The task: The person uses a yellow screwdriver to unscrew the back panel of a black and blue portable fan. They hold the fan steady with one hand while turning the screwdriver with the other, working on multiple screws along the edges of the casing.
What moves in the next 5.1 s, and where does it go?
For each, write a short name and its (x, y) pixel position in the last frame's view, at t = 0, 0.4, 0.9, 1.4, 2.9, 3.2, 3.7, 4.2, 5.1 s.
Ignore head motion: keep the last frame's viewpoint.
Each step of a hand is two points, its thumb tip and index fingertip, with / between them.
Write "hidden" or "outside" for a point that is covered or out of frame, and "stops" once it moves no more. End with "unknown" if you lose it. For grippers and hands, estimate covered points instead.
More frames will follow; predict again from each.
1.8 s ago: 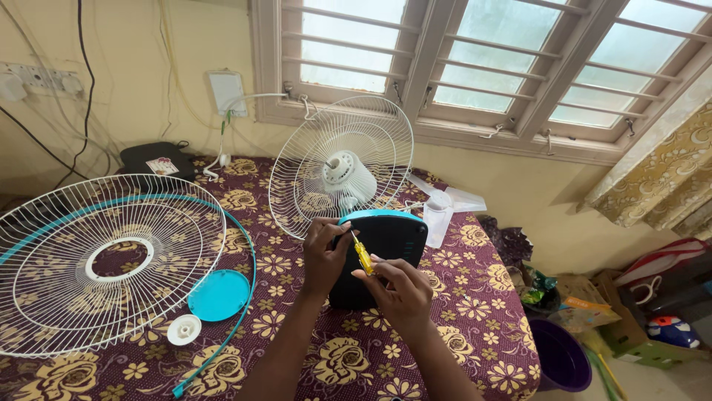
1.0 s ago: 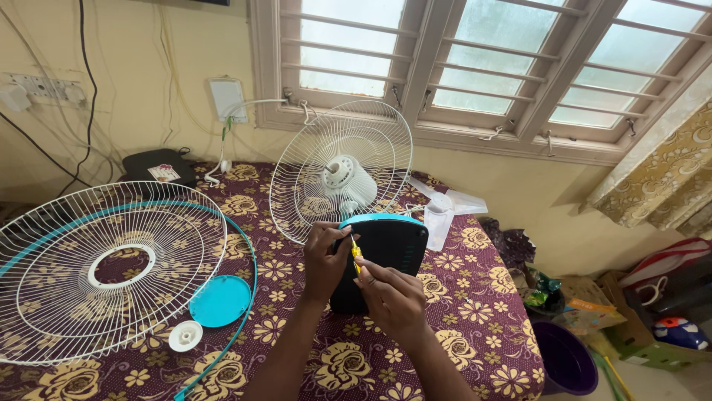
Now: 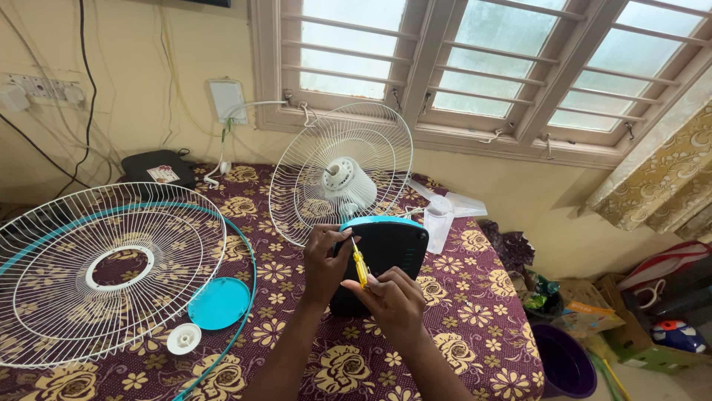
right hand: (346, 287)/(370, 286) (345, 289)/(382, 301) (352, 277)/(383, 295) (352, 278)/(349, 266) (352, 282)/(355, 265) (352, 280)/(359, 268) (346, 286)/(363, 272) (346, 287)/(370, 282) (355, 276)/(363, 273)

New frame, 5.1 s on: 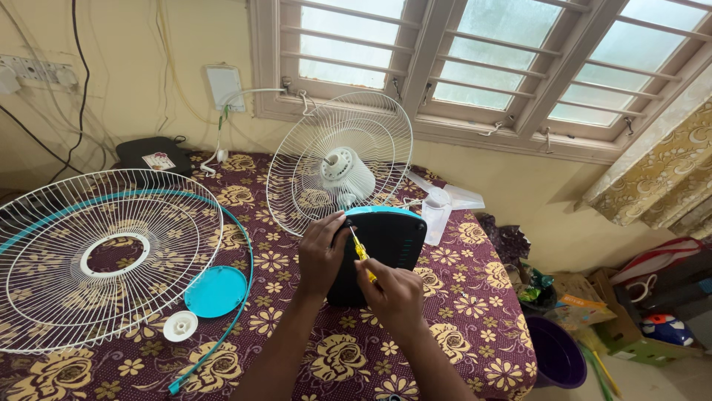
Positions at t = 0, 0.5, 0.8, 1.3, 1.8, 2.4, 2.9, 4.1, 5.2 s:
right hand: (354, 265)/(363, 263) (368, 271)/(369, 257) (364, 274)/(363, 261) (362, 277)/(360, 263) (366, 266)/(376, 249) (353, 266)/(378, 299) (369, 275)/(375, 259) (366, 283)/(358, 265) (369, 271)/(366, 250)

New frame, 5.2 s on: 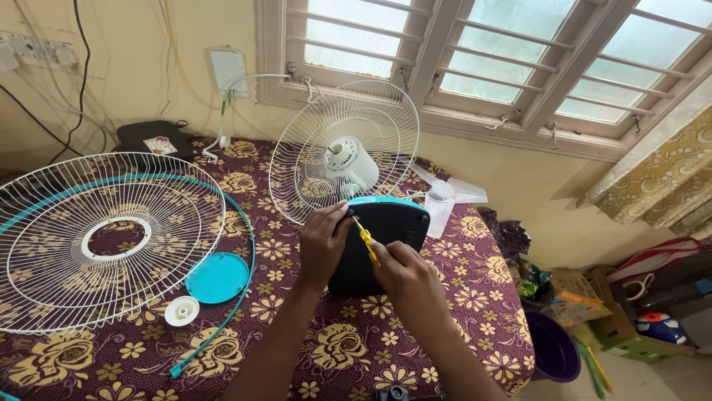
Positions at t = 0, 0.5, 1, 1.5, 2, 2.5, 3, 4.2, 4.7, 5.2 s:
yellow screwdriver: (368, 242) (369, 242) (366, 242) (384, 242) (367, 243) (371, 242) (372, 242) (366, 244) (363, 245) (361, 247)
right hand: (374, 263)/(371, 243) (367, 256)/(381, 259) (369, 252)/(390, 290) (389, 256)/(401, 272) (381, 272)/(377, 256) (380, 271)/(373, 257) (378, 270)/(372, 255) (363, 260)/(373, 250) (360, 255)/(383, 289) (367, 251)/(364, 284)

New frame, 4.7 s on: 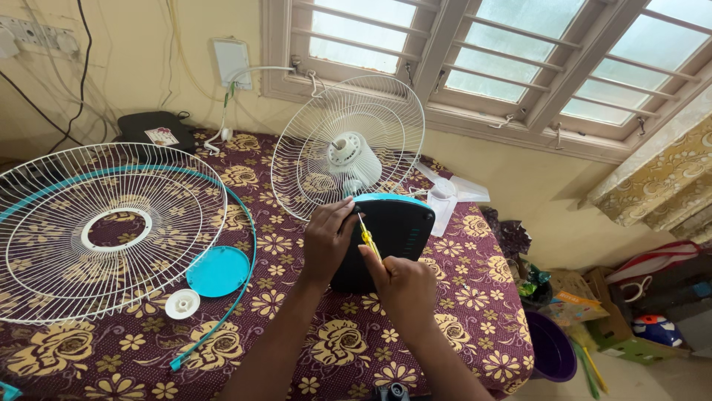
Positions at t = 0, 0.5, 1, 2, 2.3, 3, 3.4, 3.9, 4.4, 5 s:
yellow screwdriver: (368, 241) (366, 243) (376, 243) (385, 250) (377, 243) (373, 237) (370, 233) (370, 233) (371, 235) (368, 241)
left hand: (358, 214)/(352, 204) (361, 215)/(354, 204) (360, 214)/(354, 203) (373, 257)/(344, 242) (369, 254)/(346, 243) (370, 252)/(347, 244) (370, 253)/(348, 244) (370, 251)/(347, 242) (370, 252)/(347, 243) (368, 246)/(337, 221)
right hand: (365, 251)/(387, 285) (373, 247)/(369, 281) (395, 248)/(391, 278) (389, 267)/(395, 251) (379, 263)/(381, 242) (374, 257)/(376, 237) (373, 256)/(371, 241) (374, 250)/(377, 230) (368, 246)/(381, 250) (352, 259)/(390, 289)

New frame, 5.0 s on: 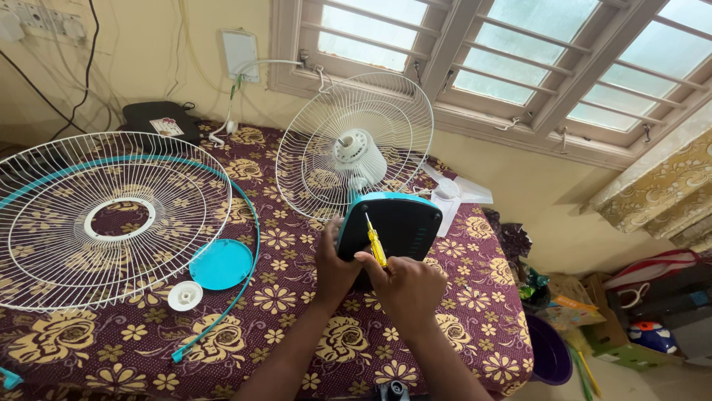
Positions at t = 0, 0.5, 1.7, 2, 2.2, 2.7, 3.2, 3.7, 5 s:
yellow screwdriver: (375, 241) (379, 245) (376, 241) (389, 247) (390, 243) (381, 240) (379, 239) (380, 240) (380, 233)
left hand: (374, 246)/(343, 219) (364, 216)/(360, 207) (364, 214)/(358, 212) stops
right hand: (359, 258)/(396, 289) (369, 251)/(384, 251) (371, 256)/(393, 283) (394, 266)/(407, 261) (395, 266)/(402, 250) (391, 269)/(390, 252) (389, 266)/(388, 250) (388, 268)/(386, 248) (388, 238)/(399, 279)

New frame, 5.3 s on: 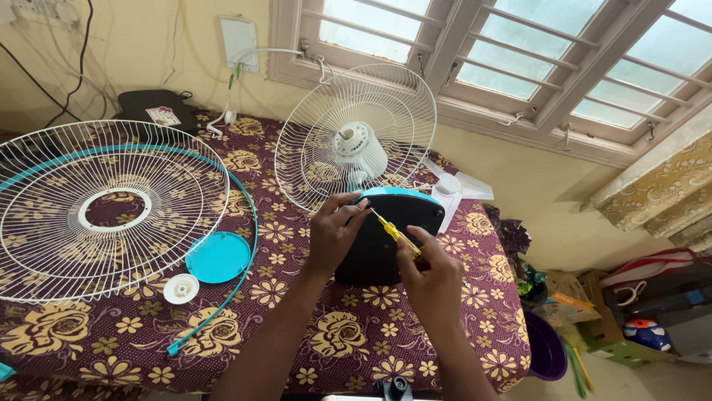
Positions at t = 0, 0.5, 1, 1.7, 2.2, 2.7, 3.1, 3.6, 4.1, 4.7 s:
yellow screwdriver: (394, 232) (392, 233) (387, 233) (379, 239) (365, 240) (363, 240) (367, 241) (367, 240) (383, 238) (386, 234)
left hand: (368, 211)/(365, 204) (368, 211)/(364, 203) (368, 211)/(364, 202) (375, 229)/(375, 218) (373, 225)/(365, 218) (365, 234)/(369, 221) (373, 245)/(372, 224) (370, 233)/(375, 222) (372, 229)/(357, 210) (365, 212)/(360, 199)
right hand: (401, 243)/(402, 236) (398, 254)/(398, 236) (387, 249)/(395, 236) (371, 247)/(395, 259) (358, 265)/(370, 259) (358, 271)/(364, 251) (359, 265)/(375, 262) (368, 256)/(370, 243) (382, 244)/(392, 262) (391, 238)/(397, 257)

